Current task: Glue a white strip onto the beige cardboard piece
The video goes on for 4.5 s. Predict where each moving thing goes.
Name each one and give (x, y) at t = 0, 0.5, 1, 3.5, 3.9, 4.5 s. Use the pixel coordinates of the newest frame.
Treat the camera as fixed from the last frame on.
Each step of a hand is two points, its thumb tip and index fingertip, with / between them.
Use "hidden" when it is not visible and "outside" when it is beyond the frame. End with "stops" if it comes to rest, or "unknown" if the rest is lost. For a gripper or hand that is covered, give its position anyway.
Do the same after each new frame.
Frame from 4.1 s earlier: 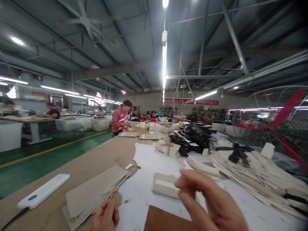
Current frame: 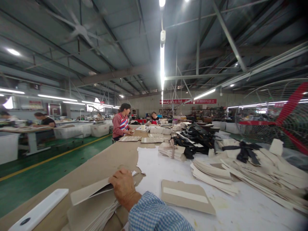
beige cardboard piece: (95, 189) (95, 201) (99, 197) hidden outside outside
right hand: (109, 183)/(110, 184) (113, 198)/(111, 201) (109, 200)/(112, 196) unknown

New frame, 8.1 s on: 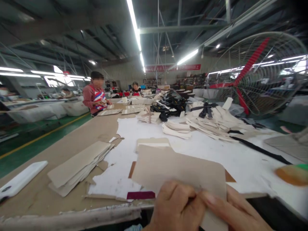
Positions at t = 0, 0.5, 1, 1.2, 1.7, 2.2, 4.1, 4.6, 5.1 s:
beige cardboard piece: (179, 180) (207, 213) (187, 187) (177, 177) (175, 174) stops
glue bottle with green nozzle: (292, 174) (292, 174) (292, 174) (292, 174) (292, 174) (292, 174) hidden hidden (218, 166)
left hand: (200, 203)/(206, 200) (161, 200)/(152, 180) (162, 186)/(157, 177) (156, 175)/(147, 164) (153, 173)/(150, 168) (153, 174)/(150, 171) unknown

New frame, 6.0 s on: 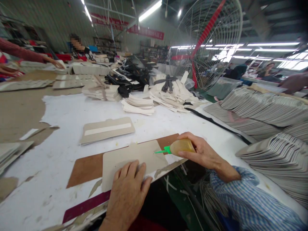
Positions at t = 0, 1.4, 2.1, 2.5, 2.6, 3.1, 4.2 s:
glue bottle with green nozzle: (181, 148) (173, 144) (172, 144) (174, 146) (172, 146) (136, 154) (128, 156)
left hand: (145, 176)/(145, 166) (145, 176)/(146, 166) (146, 176)/(146, 166) (146, 176)/(146, 166) (147, 177)/(145, 165) (151, 179)/(144, 167) (151, 180)/(144, 168)
right hand: (176, 152)/(177, 143) (169, 147)/(171, 142) (168, 146)/(169, 141) (171, 149)/(172, 145) (170, 148)/(172, 143) (140, 155)/(143, 147) (131, 157)/(134, 150)

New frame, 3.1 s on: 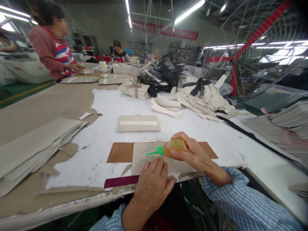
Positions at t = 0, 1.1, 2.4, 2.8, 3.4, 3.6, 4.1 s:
glue bottle with green nozzle: (174, 148) (166, 148) (244, 133) (251, 142) (258, 150) (263, 149) (263, 149)
right hand: (170, 151)/(172, 144) (161, 150)/(163, 145) (243, 133)/(241, 131) unknown

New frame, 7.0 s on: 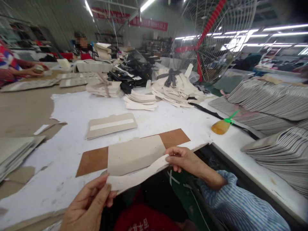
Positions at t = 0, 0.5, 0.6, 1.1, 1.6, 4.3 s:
white strip: (138, 176) (134, 155) stops
left hand: (109, 184)/(105, 177) (110, 162)/(107, 159) (110, 162)/(107, 159) (111, 161)/(110, 157) (111, 160)/(111, 156) (108, 161)/(108, 159)
right hand: (165, 160)/(164, 158) (160, 147)/(160, 146) stops

